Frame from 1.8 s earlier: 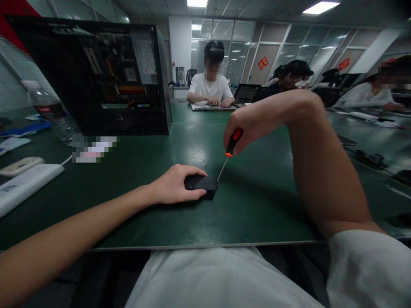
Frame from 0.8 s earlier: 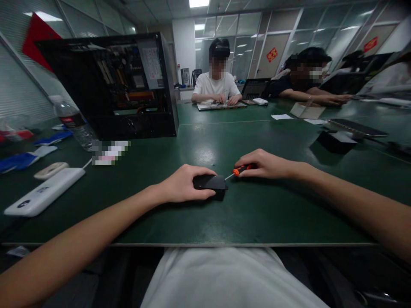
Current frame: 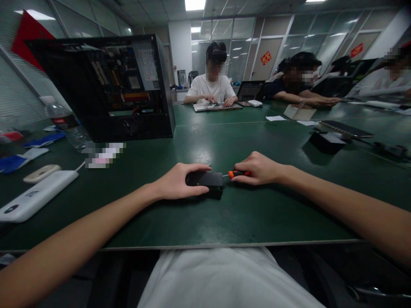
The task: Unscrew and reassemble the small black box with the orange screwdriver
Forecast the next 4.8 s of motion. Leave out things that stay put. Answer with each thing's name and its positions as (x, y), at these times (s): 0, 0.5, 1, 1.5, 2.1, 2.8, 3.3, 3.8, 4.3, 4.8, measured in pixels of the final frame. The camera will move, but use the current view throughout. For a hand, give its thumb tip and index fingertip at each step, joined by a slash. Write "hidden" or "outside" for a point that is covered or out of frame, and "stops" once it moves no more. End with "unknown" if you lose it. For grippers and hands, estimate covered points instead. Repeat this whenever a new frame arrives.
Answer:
orange and black screwdriver: (234, 174) (232, 173) (233, 169) (234, 169) (236, 169) (230, 168) (228, 167) (226, 162) (217, 164) (217, 164)
small black box with circuit board: (210, 188) (214, 187) (215, 187) (215, 187) (216, 186) (216, 186) (216, 187) (209, 185) (207, 185) (358, 147)
flat black box lid: (206, 178) (210, 177) (211, 176) (211, 177) (212, 175) (211, 176) (212, 177) (194, 165) (197, 163) (211, 179)
left hand: (209, 191)/(213, 171) (211, 191)/(212, 174) (213, 189)/(214, 173) (213, 189)/(214, 174) (213, 187)/(214, 176) (214, 187)/(214, 174) (214, 189)/(215, 175) (195, 159)/(193, 168) (197, 162)/(195, 168) (209, 179)/(211, 178)
right hand: (233, 180)/(241, 178) (228, 181)/(237, 182) (231, 176)/(231, 173) (229, 176)/(226, 175) (227, 176)/(226, 176) (226, 173)/(223, 172) (226, 173)/(223, 173) (228, 166)/(225, 163) (210, 197)/(200, 174) (353, 150)/(360, 141)

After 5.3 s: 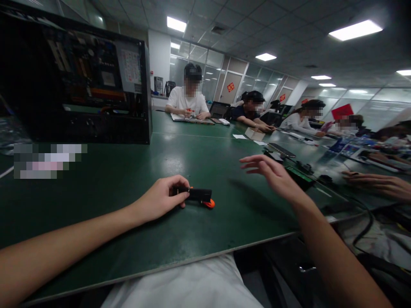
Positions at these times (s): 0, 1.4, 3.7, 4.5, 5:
orange and black screwdriver: (207, 203) (197, 214) (198, 215) (180, 161) (189, 168)
flat black box lid: (195, 194) (297, 169) (299, 171) stops
small black box with circuit board: (272, 157) (272, 157) (272, 157) (215, 160) (189, 189)
flat black box lid: (274, 154) (274, 154) (274, 154) (214, 154) (189, 182)
left hand: (192, 195)/(191, 193) (189, 217)/(204, 211) (193, 216)/(197, 213) (180, 171)/(184, 168) (184, 172)/(188, 165)
right hand: (256, 164)/(247, 164) (299, 175)/(298, 171) (294, 151)/(288, 167) (227, 162)/(219, 155) (199, 175)/(193, 157)

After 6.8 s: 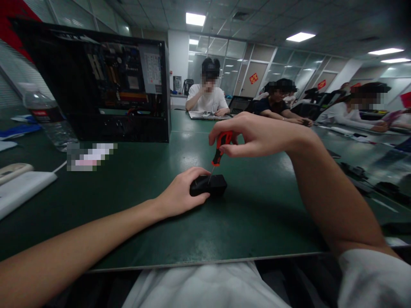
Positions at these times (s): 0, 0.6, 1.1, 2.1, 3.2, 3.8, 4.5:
orange and black screwdriver: (218, 156) (228, 151) (228, 153) (223, 151) (216, 151) (230, 153) (243, 163)
flat black box lid: (209, 181) (208, 186) (209, 186) (208, 187) (208, 186) (209, 186) (204, 188)
left hand: (207, 194)/(212, 177) (209, 196)/(210, 182) (215, 195)/(214, 183) (213, 194)/(216, 181) (214, 194)/(216, 181) (213, 195)/(215, 182) (213, 197)/(213, 186)
right hand: (222, 152)/(214, 151) (227, 148)/(223, 148) (226, 148)/(225, 149) (216, 149)/(217, 147) (200, 140)/(208, 138) (233, 152)/(217, 146) (249, 168)/(237, 170)

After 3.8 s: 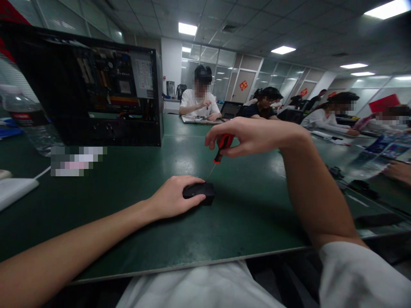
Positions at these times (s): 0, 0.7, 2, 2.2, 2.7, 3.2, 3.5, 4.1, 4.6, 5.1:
orange and black screwdriver: (219, 156) (231, 166) (219, 179) (217, 183) (229, 170) (228, 171) (228, 173) (226, 176) (220, 183) (218, 185)
small black box with circuit board: (202, 196) (197, 197) (197, 197) (196, 197) (196, 196) (196, 197) (196, 196) (196, 198) (198, 203) (201, 200)
left hand: (204, 197)/(206, 184) (204, 200)/(204, 188) (202, 199)/(203, 187) (205, 203)/(203, 187) (204, 202)/(203, 188) (205, 202)/(204, 190) (206, 201)/(204, 189) (206, 202)/(205, 189) (196, 208)/(203, 188) (197, 201)/(198, 186)
right hand: (221, 155)/(207, 149) (236, 170)/(226, 172) (222, 178)/(213, 175) (220, 182)/(211, 178) (233, 167)/(224, 163) (232, 169)/(223, 164) (231, 171)/(223, 166) (228, 177)/(221, 171) (221, 191)/(219, 184) (217, 190)/(217, 188)

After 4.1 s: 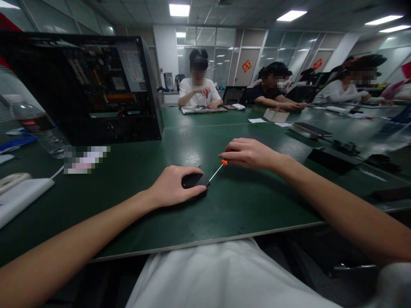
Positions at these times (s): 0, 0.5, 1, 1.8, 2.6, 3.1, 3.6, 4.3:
orange and black screwdriver: (225, 162) (219, 169) (218, 172) (214, 166) stops
small black box with circuit board: (196, 185) (197, 189) (200, 187) (199, 183) (214, 163) (295, 140) (287, 141) (287, 141)
flat black box lid: (195, 180) (193, 181) (197, 175) (192, 159) (186, 163) (199, 176) (201, 173) (268, 115)
left hand: (205, 188)/(205, 176) (195, 194)/(202, 175) (196, 187)/(198, 173) (191, 166)/(192, 166) (184, 157)/(185, 166) (195, 171)/(195, 178) (197, 175)/(193, 173) (194, 169)/(193, 175)
right hand: (227, 162)/(221, 158) (221, 177)/(220, 171) (217, 176)/(218, 175) (217, 171)/(215, 168) (222, 160)/(214, 138) (295, 139)/(299, 134) (215, 145)/(213, 154) (268, 124)/(268, 122)

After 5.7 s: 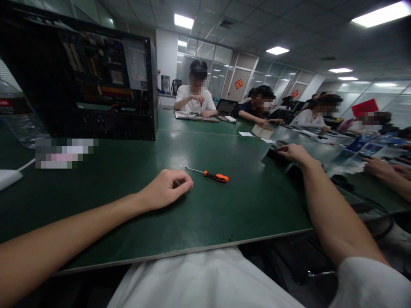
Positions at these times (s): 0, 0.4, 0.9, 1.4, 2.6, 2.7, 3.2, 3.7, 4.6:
orange and black screwdriver: (212, 175) (212, 175) (212, 175) (212, 175) (229, 146) (228, 147) (217, 149) (214, 150) (211, 158)
small black box with circuit board: (295, 174) (295, 174) (295, 174) (275, 162) (207, 189) (207, 189) (206, 186) (207, 186) (205, 191)
flat black box lid: (315, 169) (315, 169) (315, 169) (275, 155) (205, 180) (205, 179) (204, 177) (205, 178) (203, 183)
left hand: (193, 184)/(191, 191) (193, 183)/(193, 186) (190, 181)/(195, 181) (190, 174)/(192, 171) (203, 189)/(204, 179) (207, 188)/(206, 179) (207, 189)/(206, 178) (207, 189)/(205, 177) (187, 194)/(191, 182)
right hand: (275, 155)/(277, 152) (288, 152)/(287, 152) (294, 154)/(299, 160) (277, 162)/(280, 161) (236, 130)/(233, 133) (233, 131)/(231, 134) (221, 142)/(217, 142) (215, 150)/(211, 150) (207, 158)/(203, 159)

